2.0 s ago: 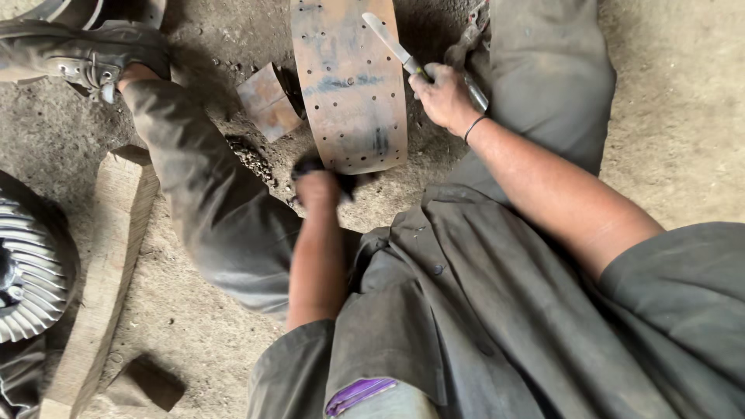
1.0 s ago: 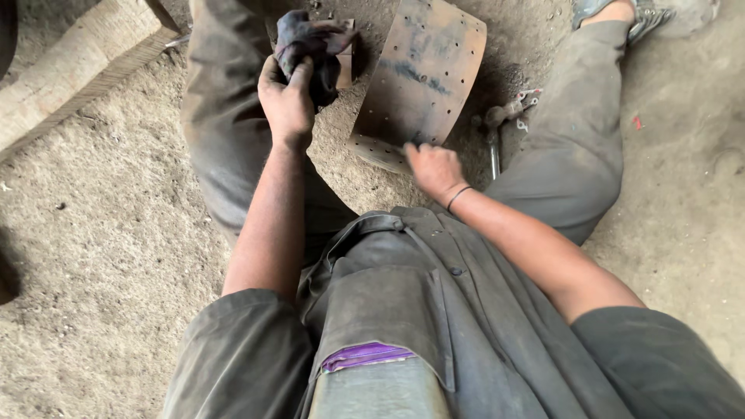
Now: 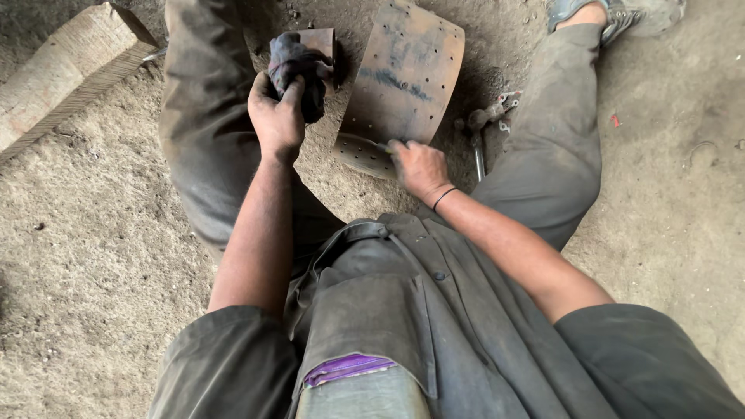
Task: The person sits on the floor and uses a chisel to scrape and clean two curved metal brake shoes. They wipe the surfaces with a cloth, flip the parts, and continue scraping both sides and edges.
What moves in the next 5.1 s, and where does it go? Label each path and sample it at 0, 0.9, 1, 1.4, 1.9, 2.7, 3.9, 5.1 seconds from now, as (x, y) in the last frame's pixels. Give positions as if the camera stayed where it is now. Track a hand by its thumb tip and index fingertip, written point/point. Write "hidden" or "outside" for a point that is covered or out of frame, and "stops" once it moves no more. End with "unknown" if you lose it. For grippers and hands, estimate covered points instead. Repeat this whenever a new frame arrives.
curved perforated metal brake shoe: (400, 86) (400, 86) (400, 86) (400, 86) (400, 86) (400, 86) (387, 77) (390, 82)
dark crumpled cloth: (297, 72) (302, 69) (301, 69) (305, 70) (311, 71) (337, 81) (359, 93) (360, 96)
knife-like chisel with yellow-black handle: (378, 147) (379, 162) (376, 154) (431, 97) (416, 102) (441, 106) (444, 103) (451, 105)
left hand: (297, 79)/(291, 72) (301, 77)/(294, 70) (302, 77)/(295, 69) (304, 76)/(298, 70) (309, 76)/(303, 75) (337, 96)/(328, 92) (362, 122)/(352, 99) (358, 126)/(353, 101)
right hand: (401, 159)/(392, 151) (398, 166)/(393, 161) (399, 160)/(392, 150) (435, 124)/(433, 109) (444, 131)/(435, 103) (448, 137)/(451, 113) (446, 144)/(447, 142) (453, 130)/(457, 138)

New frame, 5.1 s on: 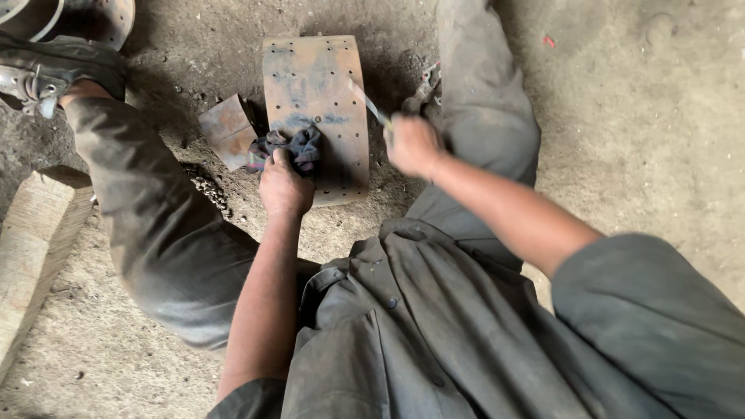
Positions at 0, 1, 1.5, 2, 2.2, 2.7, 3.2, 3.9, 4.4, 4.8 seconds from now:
curved perforated metal brake shoe: (315, 118) (315, 118) (315, 118) (315, 119) (315, 120) (314, 122) (316, 123) (319, 125) (344, 109) (344, 109)
dark crumpled cloth: (289, 150) (288, 149) (287, 149) (287, 152) (287, 151) (288, 153) (290, 154) (292, 155) (310, 148) (325, 72)
knife-like chisel with yellow-black handle: (375, 111) (361, 129) (356, 124) (362, 113) (363, 75) (367, 122) (366, 148) (372, 140) (400, 74) (428, 52)
left hand: (301, 176)/(285, 157) (300, 178)/(283, 159) (299, 180)/(283, 159) (299, 181)/(284, 161) (301, 181)/(285, 161) (303, 179)/(285, 162) (302, 178)/(284, 161) (302, 180)/(286, 162) (339, 170)/(330, 155) (387, 79)/(386, 53)
right hand: (389, 132)/(398, 136) (376, 132)/(388, 143) (373, 128)/(388, 139) (379, 126)/(393, 136) (374, 99)/(388, 112) (376, 147)/(388, 157) (373, 149)/(383, 160) (375, 145)/(387, 157) (399, 91)/(402, 112) (429, 74)/(428, 96)

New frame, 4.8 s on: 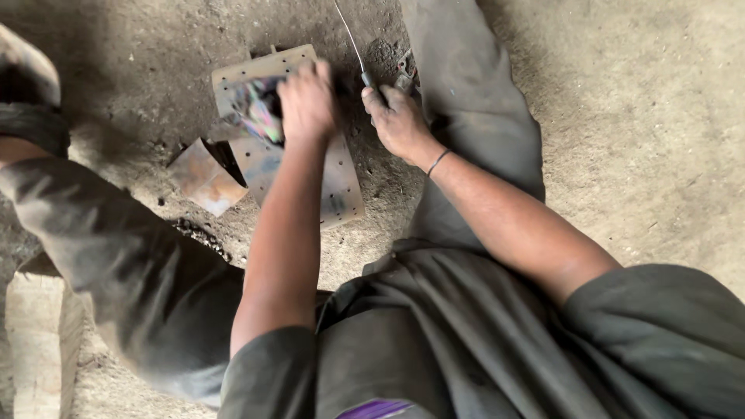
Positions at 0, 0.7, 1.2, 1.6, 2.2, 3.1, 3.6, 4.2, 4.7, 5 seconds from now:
curved perforated metal brake shoe: (279, 145) (279, 145) (279, 145) (279, 145) (279, 145) (279, 145) (279, 145) (279, 145) (279, 145) (307, 135)
dark crumpled cloth: (258, 107) (317, 160) (310, 178) (321, 218) (362, 200) (306, 136) (259, 59) (317, 46) (274, 52) (197, 104)
knife-like chisel with yellow-black handle: (361, 64) (365, 76) (362, 95) (355, 101) (351, 97) (354, 93) (361, 58) (383, 56) (375, 67) (350, 53)
left hand: (327, 97)/(319, 69) (352, 190)/(354, 167) (318, 195)/(311, 182) (333, 231)/(333, 229) (355, 221)/(352, 197) (329, 186)/(312, 145) (269, 52)/(258, 44) (332, 87)/(318, 52) (236, 81)/(232, 92) (216, 104)/(228, 106)
right hand: (366, 88)/(373, 110) (368, 94)/(376, 112) (365, 114)/(375, 128) (357, 119)/(372, 129) (357, 122)/(370, 128) (356, 116)/(364, 129) (364, 89)/(373, 107) (378, 81)/(383, 97) (377, 94)/(383, 109) (351, 75)/(359, 93)

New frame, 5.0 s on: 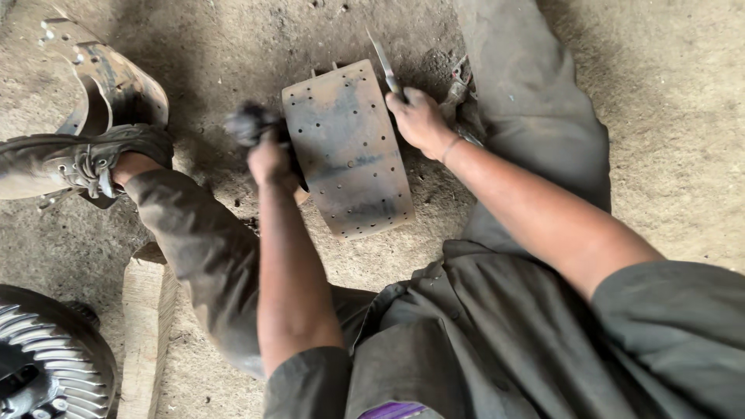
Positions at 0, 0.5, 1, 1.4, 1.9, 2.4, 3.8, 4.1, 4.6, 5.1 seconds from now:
curved perforated metal brake shoe: (347, 151) (357, 185) (354, 213) (352, 214) (344, 220) (331, 216) stops
dark crumpled cloth: (254, 125) (287, 196) (295, 244) (273, 238) (241, 288) stops
knife-like chisel with yellow-black handle: (389, 74) (415, 118) (407, 145) (388, 147) (363, 132) (338, 214) (319, 248) (325, 233) (333, 202) (345, 144)
left hand: (269, 124)/(280, 126) (308, 198)/(329, 188) (317, 239)/(330, 234) (279, 227)/(288, 217) (270, 187)/(282, 186) (202, 209)/(262, 177) (215, 203)/(261, 181) stops
right hand: (389, 95)/(396, 111) (412, 147)/(414, 158) (389, 179)/(402, 187) (371, 179)/(389, 182) (363, 165)/(377, 163) (348, 230)/(349, 210) (333, 227)/(363, 227) (337, 221)/(366, 222) (343, 218)/(368, 215) (361, 161)/(375, 172)

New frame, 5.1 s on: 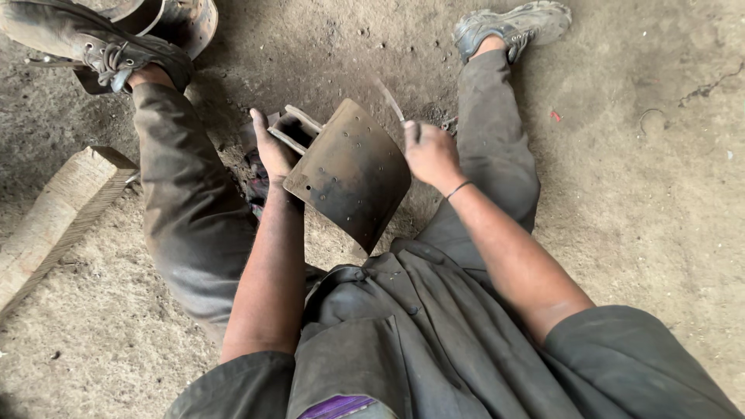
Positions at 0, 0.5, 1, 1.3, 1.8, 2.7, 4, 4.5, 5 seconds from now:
curved perforated metal brake shoe: (348, 176) (379, 105) (379, 86) (375, 78) (400, 85) (405, 107) (369, 156) (363, 151) (354, 153)
knife-like chisel with yellow-black handle: (399, 114) (421, 114) (467, 94) (447, 95) (381, 151) (433, 149) (465, 102) (453, 90) (445, 115)
left hand: (251, 111)/(300, 114) (265, 101)/(293, 101) (337, 171)/(338, 179) (346, 177)/(342, 180) (352, 173)/(341, 176) (382, 185)/(349, 156) (287, 156)/(287, 162) (287, 146)/(274, 147) (286, 147)/(279, 153)
right hand: (407, 132)/(408, 151) (412, 130)/(425, 134) (455, 102)/(453, 109) (430, 120)/(442, 109) (376, 175)/(383, 172) (428, 162)/(432, 167) (453, 118)/(460, 127) (447, 104)/(449, 109) (462, 150)/(452, 124)

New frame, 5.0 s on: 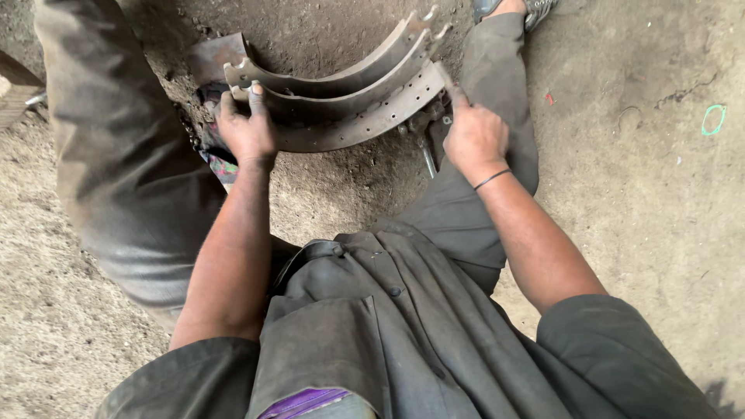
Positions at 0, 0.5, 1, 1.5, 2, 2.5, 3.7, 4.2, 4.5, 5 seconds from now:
knife-like chisel with yellow-black handle: (449, 84) (446, 81) (421, 104) (422, 105) (398, 131) (432, 101) (436, 89) (408, 124) (412, 124) (423, 118)
right hand: (461, 127)/(455, 95) (460, 127)/(456, 88) (425, 132)/(422, 107) (426, 133)/(422, 104) (425, 145)/(413, 115) (434, 142)/(426, 109) (432, 131)/(430, 111) (438, 140)/(429, 107) (439, 139)/(434, 117) (449, 136)/(439, 102)

